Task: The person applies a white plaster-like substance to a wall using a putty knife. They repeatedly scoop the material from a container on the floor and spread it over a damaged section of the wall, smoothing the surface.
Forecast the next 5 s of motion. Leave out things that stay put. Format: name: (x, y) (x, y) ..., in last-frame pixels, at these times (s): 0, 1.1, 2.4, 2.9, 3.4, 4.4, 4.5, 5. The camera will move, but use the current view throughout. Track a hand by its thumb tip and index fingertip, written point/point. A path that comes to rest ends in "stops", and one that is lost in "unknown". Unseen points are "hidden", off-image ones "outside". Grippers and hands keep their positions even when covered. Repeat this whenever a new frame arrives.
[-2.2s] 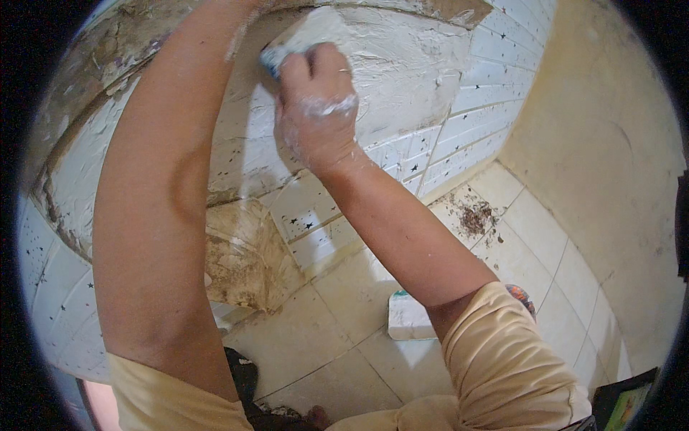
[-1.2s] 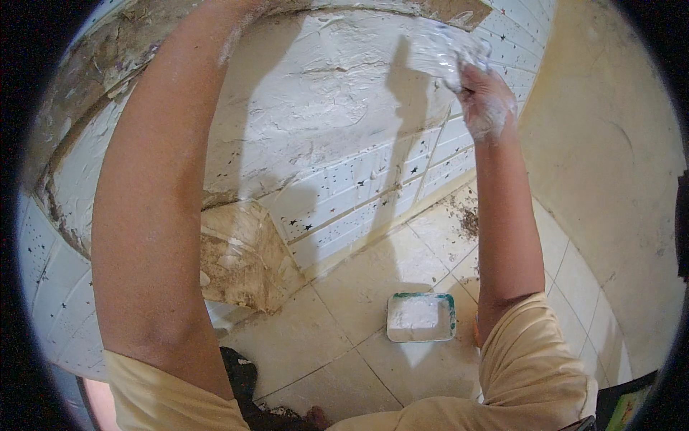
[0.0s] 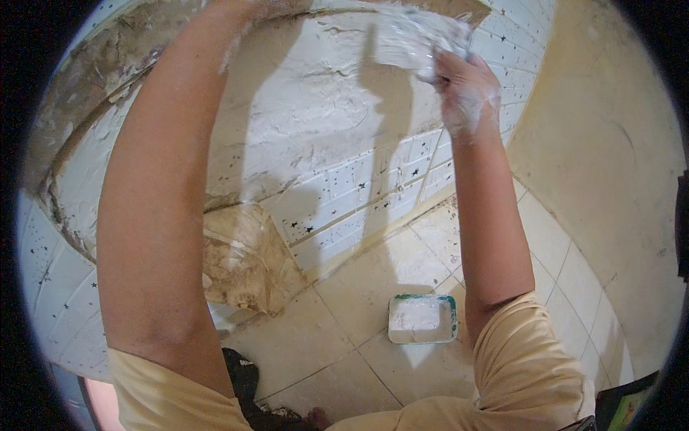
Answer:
plaster-covered putty scraper: (424, 43) (354, 54) (381, 115) (330, 124) (438, 90) (441, 45) (431, 43) (273, 143)
star-patterned foam wall panel: (274, 6) outside outside outside (322, 1) outside outside (300, 0)
right hand: (435, 50)/(435, 46) (358, 84)/(373, 77) (382, 128)/(395, 115) (335, 144)/(347, 133) (428, 100)/(440, 100) (421, 60)/(434, 55) (415, 57)/(429, 52) (303, 150)/(302, 140)

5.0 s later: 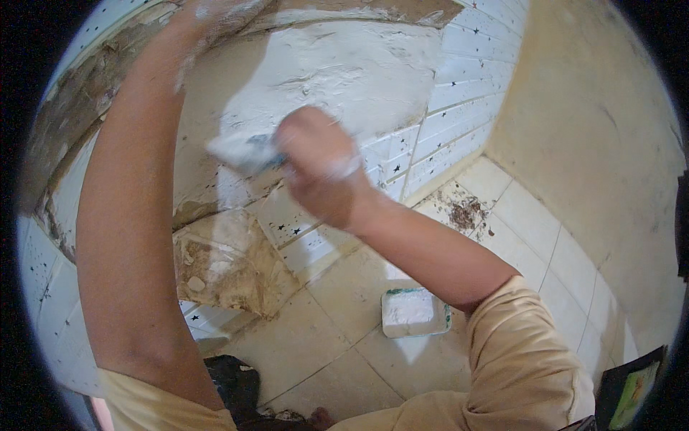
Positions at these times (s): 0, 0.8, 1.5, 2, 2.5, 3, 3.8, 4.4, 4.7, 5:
plaster-covered putty scraper: (248, 153) (436, 59) (267, 133) (375, 92) (95, 193) (203, 94) (82, 184) (377, 219) (423, 290) (445, 290)
star-patterned foam wall panel: (264, 16) (253, 13) (256, 18) (200, 26) (168, 35) (171, 32) (175, 32) (171, 42) (204, 77) (239, 60)
right hand: (275, 157)/(273, 148) (443, 70)/(449, 76) (297, 144)/(297, 132) (390, 101)/(381, 87) (116, 192)/(115, 183) (210, 109)/(208, 97) (103, 184)/(117, 176) (397, 218)/(395, 221) (438, 288)/(437, 288) (455, 292)/(452, 289)

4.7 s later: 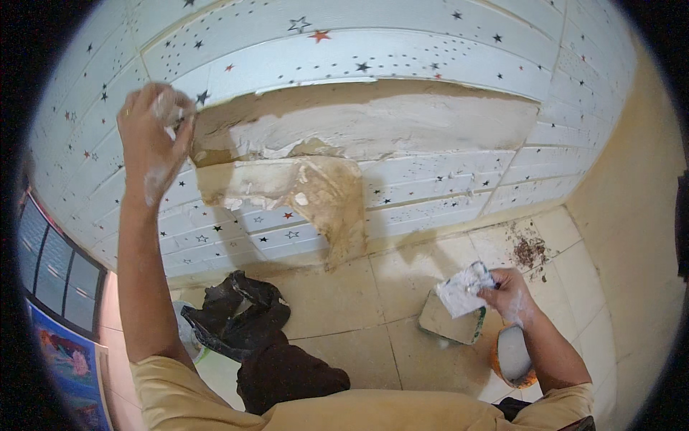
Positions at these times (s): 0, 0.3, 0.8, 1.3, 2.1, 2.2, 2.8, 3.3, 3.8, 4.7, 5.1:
plaster-covered putty scraper: (465, 289) (482, 300) (472, 295) (490, 303) (471, 297) (477, 293) (490, 281) (495, 282) (501, 280) (470, 294) (428, 270)
dark stained rag: (270, 373) (270, 373) (270, 373) (270, 373) (251, 396) (250, 395) (346, 393) (355, 394) (343, 324) (340, 337) (339, 354)
star-patterned foam wall panel: (350, 56) (382, 54) hidden hidden hidden hidden hidden hidden hidden hidden hidden
left hand: (184, 115)/(182, 95) (208, 148)/(195, 115) (314, 247)/(333, 218) (243, 354)/(245, 355) (242, 394)/(237, 387) (244, 390)/(241, 381) (347, 420)/(360, 412) (377, 409)/(394, 400) (368, 318)/(360, 304) (362, 359)/(369, 342) (360, 320)/(360, 311)
right hand: (478, 292)/(477, 292) (489, 305)/(488, 302) (487, 297)/(482, 293) (501, 305)/(497, 303) (484, 301)/(479, 295) (490, 298)/(485, 293) (503, 283)/(500, 278) (509, 285)/(506, 280) (515, 284)/(511, 279) (479, 297)/(477, 292) (440, 273)/(438, 265)

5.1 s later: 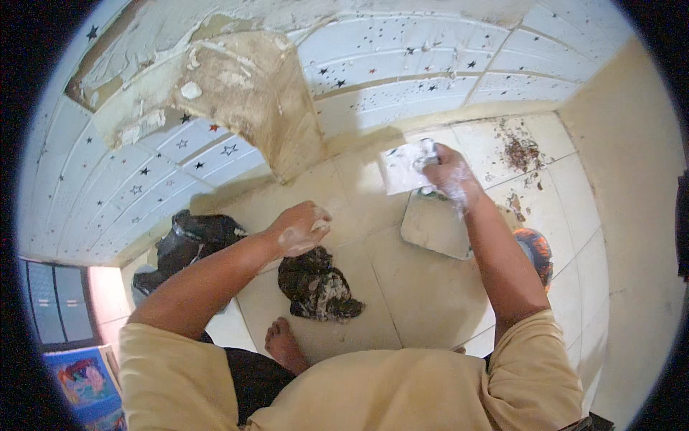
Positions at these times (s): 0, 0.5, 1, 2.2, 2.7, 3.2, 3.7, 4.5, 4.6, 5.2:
plaster-covered putty scraper: (409, 167) (492, 173) (480, 174) (473, 164) (444, 162) (465, 142) (455, 148) (438, 154) (483, 142) (482, 145)
green rectangular plaster tray: (437, 224) (439, 225) (453, 273) stops
left hand: (331, 241)/(330, 229) (404, 231)/(402, 227) (414, 282)/(403, 265) (363, 255)/(348, 225) (360, 260)/(342, 231) stops
right hand: (426, 171)/(422, 159) (504, 180)/(500, 166) (481, 174)/(484, 170) (470, 168)/(469, 165) (452, 159)/(454, 154) (452, 144)/(452, 143) (451, 152)/(454, 149) (465, 149)/(466, 144) (482, 142)/(482, 140) (468, 141)/(468, 141)

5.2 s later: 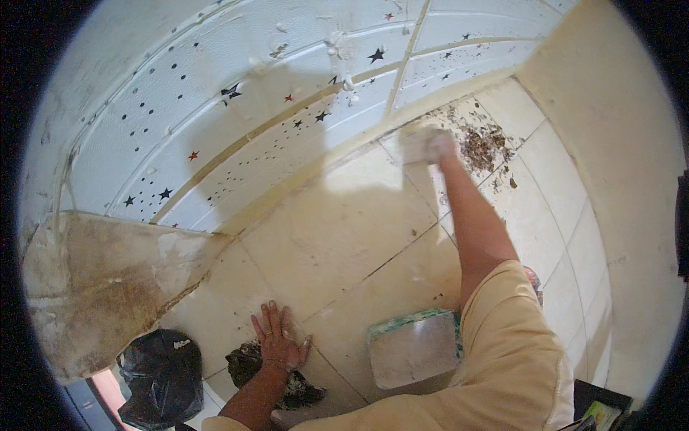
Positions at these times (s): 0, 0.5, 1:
plaster-covered putty scraper: (422, 147) (427, 169) (379, 216)
right hand: (403, 147)/(404, 146) (431, 160)/(429, 160) (397, 207)/(392, 197)

